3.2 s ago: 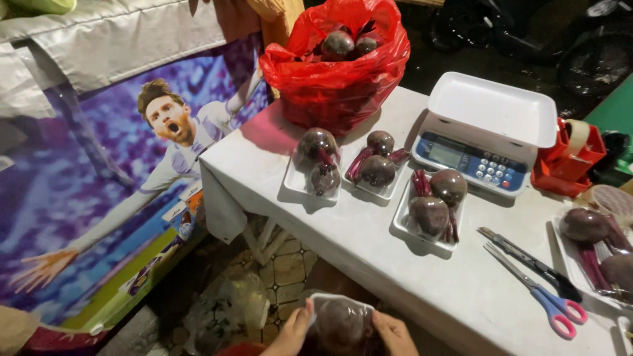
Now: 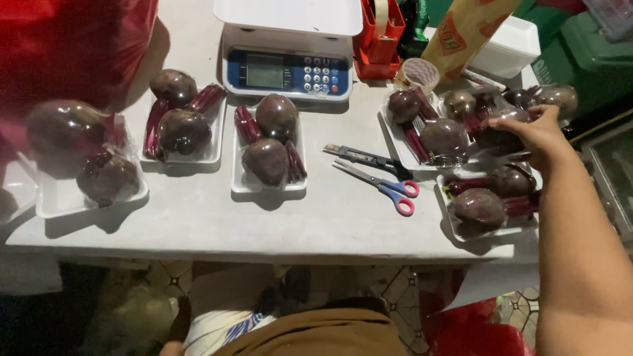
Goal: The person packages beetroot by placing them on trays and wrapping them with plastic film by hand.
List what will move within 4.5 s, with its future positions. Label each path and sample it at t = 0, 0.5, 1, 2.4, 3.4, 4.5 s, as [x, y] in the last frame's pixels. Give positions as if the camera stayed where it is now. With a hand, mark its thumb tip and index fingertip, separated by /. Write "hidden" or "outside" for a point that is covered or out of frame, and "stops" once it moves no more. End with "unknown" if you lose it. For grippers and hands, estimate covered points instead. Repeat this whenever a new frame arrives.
wrapped tray with a large dark and a small brownish beetroot: [485, 121] [535, 97] [293, 256] [210, 354] outside outside
right hand: [492, 120]/[529, 110] [543, 90]/[586, 80] [339, 317]/[366, 236] [251, 304]/[254, 311] [199, 353]/[218, 334] [214, 323]/[218, 313]

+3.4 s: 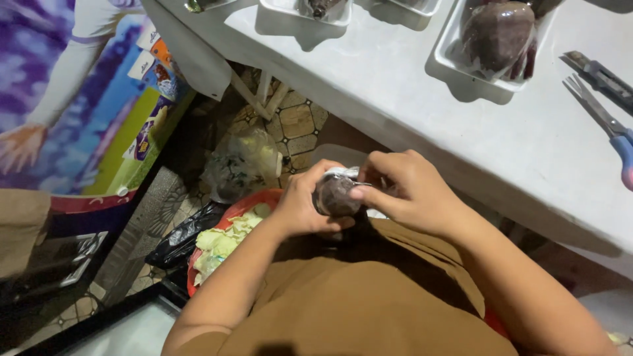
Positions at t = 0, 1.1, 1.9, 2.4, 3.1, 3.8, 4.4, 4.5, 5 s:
wrapped tray with a large dark and a small brownish beetroot: [342, 198] [343, 204] [334, 210] [329, 214] [318, 202] [317, 156] [330, 206] [333, 203] [331, 199]
left hand: [350, 228]/[344, 172] [353, 227]/[353, 184] [334, 168]/[329, 191] [318, 177]/[311, 153] [306, 181]/[328, 167] [260, 151]/[277, 144] [310, 244]/[333, 163] [322, 244]/[330, 158] [325, 232]/[329, 161]
right hand: [352, 188]/[368, 183] [365, 173]/[368, 168] [334, 144]/[342, 149] [308, 163]/[308, 174] [319, 169]/[320, 168] [341, 180]/[373, 134] [333, 246]/[331, 159] [340, 231]/[341, 151] [359, 207]/[371, 194]

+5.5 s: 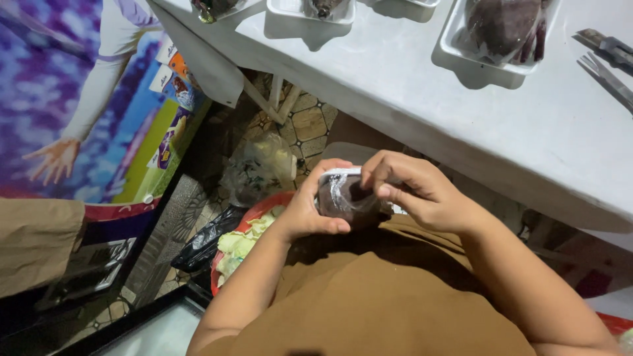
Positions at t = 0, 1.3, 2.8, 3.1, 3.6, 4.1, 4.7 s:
wrapped tray with a large dark and a small brownish beetroot: [350, 198] [352, 205] [353, 224] [353, 223] [352, 212] [353, 212] [347, 210]
left hand: [348, 234]/[347, 166] [310, 204]/[331, 149] [346, 215]/[347, 218] [353, 208]/[347, 211] [346, 187]/[347, 190] [346, 185]/[348, 188] [346, 182]/[352, 158]
right hand: [374, 187]/[374, 197] [372, 181]/[373, 192] [368, 209]/[374, 200] [370, 198]/[369, 196] [401, 222]/[393, 217] [382, 242]/[382, 207] [366, 197]/[372, 199]

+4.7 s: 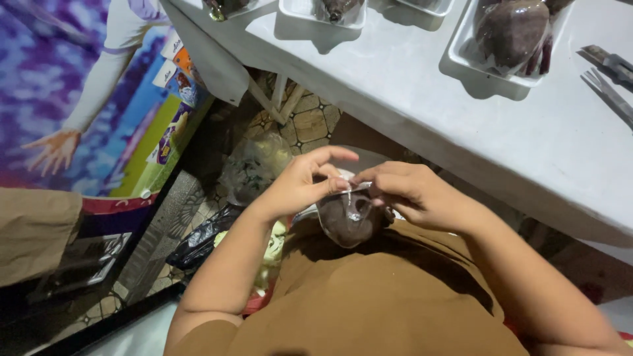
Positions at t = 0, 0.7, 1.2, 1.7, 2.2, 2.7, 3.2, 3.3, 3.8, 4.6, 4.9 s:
wrapped tray with a large dark and a small brownish beetroot: [350, 213] [353, 213] [352, 217] [352, 215] [346, 215] [351, 225] [352, 233] [358, 226] [354, 183] [378, 117] outside
left hand: [350, 184]/[357, 161] [354, 204]/[352, 196] [351, 169]/[344, 169] [343, 159]/[338, 163] [335, 171]/[334, 175] [341, 195]/[344, 199] [345, 202]/[348, 193] [347, 200]/[355, 195] [318, 183]/[323, 174] [353, 77]/[376, 79] outside
right hand: [370, 200]/[376, 203] [372, 166]/[368, 179] [380, 159]/[377, 165] [365, 152]/[368, 157] [353, 169]/[354, 175] [361, 194]/[355, 187] [386, 220]/[356, 203] [389, 209]/[364, 199] [396, 157]/[371, 167] [455, 172]/[476, 120] [593, 202]/[630, 172]

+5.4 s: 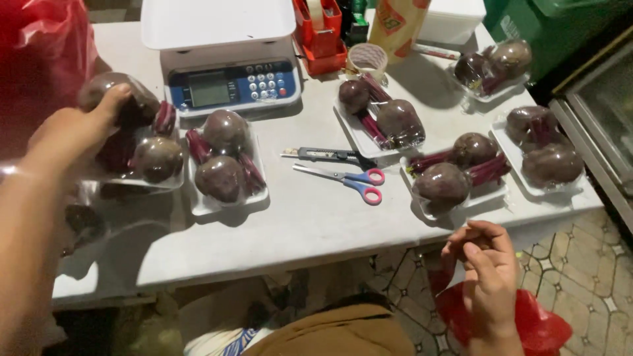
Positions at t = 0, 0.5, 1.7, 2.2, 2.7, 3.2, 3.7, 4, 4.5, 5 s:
wrapped tray with a large dark and a small brownish beetroot: [133, 133] [156, 132] [117, 148] [151, 198] [134, 231] stops
wrapped tray with a round and an elongated beetroot: [381, 114] [381, 114] [390, 111] [399, 92] [284, 223] [182, 342] outside outside outside outside
left hand: [129, 85]/[101, 136] [169, 97]/[86, 89] [54, 139]/[112, 151] [116, 206]/[135, 186] [161, 347]/[156, 269] [152, 346]/[153, 308] outside/[196, 312] outside/[203, 311] outside/[215, 313] outside/[215, 309]
right hand: [468, 245]/[472, 225] [390, 107]/[414, 91] [396, 103]/[396, 112] [418, 100]/[401, 99] [306, 255]/[309, 200] [231, 340]/[230, 278] [240, 308]/[230, 305] [247, 306]/[248, 310] [234, 309]/[227, 301] [244, 272]/[246, 278]

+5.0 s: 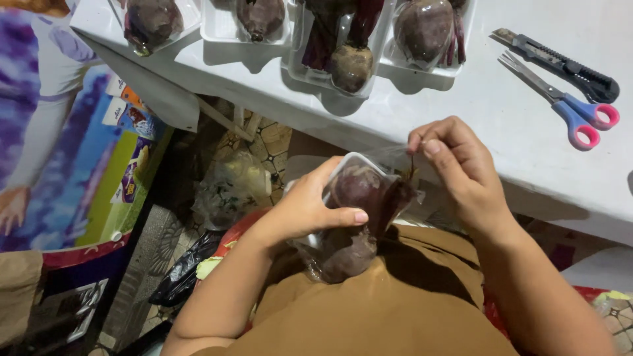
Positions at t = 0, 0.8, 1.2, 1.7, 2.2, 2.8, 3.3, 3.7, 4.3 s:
wrapped tray with a round and an elongated beetroot: [351, 218] [372, 227] [375, 246] [355, 236] [317, 205] [323, 206] [311, 156] [365, 186] [327, 206]
left hand: [366, 216]/[359, 166] [371, 258]/[377, 189] [362, 287]/[384, 210] [348, 266]/[350, 174] [288, 178]/[311, 157] [297, 177]/[316, 161] [245, 175]/[274, 143] [246, 179]/[330, 184] [332, 248]/[312, 165]
right hand: [430, 142]/[424, 149] [477, 140]/[471, 152] [408, 154]/[408, 166] [346, 203]/[336, 201] [377, 164]/[367, 158] [364, 161]/[358, 160] [375, 199]/[358, 144] [395, 202]/[382, 147] [348, 207]/[337, 156]

